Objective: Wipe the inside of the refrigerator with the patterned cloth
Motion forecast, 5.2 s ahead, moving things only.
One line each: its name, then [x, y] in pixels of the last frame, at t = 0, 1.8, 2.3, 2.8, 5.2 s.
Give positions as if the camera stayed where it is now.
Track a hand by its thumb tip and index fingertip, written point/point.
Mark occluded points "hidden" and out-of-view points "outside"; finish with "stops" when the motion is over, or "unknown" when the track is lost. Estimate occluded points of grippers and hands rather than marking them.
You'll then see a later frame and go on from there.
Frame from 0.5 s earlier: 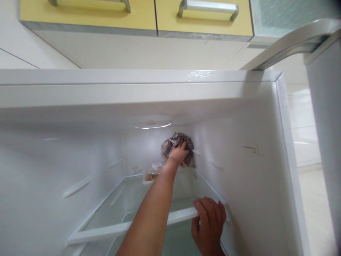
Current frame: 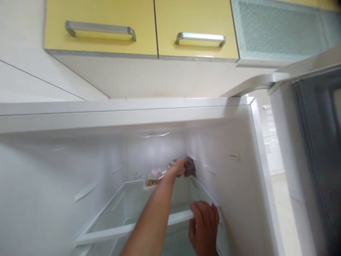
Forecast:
patterned gray and cream cloth: [186, 167] hidden hidden [201, 170] hidden
left hand: [189, 168]/[188, 167] [123, 237]/[122, 222] [124, 238]/[123, 222] [121, 237]/[122, 223] [102, 248]/[110, 229]

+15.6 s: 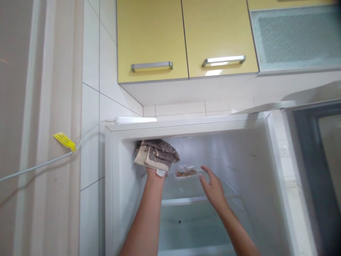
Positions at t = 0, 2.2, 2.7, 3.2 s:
patterned gray and cream cloth: [157, 156] [151, 143] [173, 144] [191, 144]
left hand: [145, 145]/[152, 136] [130, 128]/[159, 115] unknown
right hand: [200, 174]/[199, 167] [221, 198]/[217, 192] stops

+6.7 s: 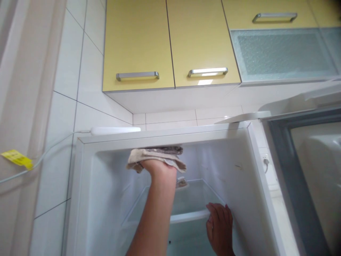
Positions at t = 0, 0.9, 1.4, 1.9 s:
patterned gray and cream cloth: [157, 157] [191, 148] [171, 151] [143, 155]
left hand: [135, 143]/[154, 127] [193, 132]/[191, 131] unknown

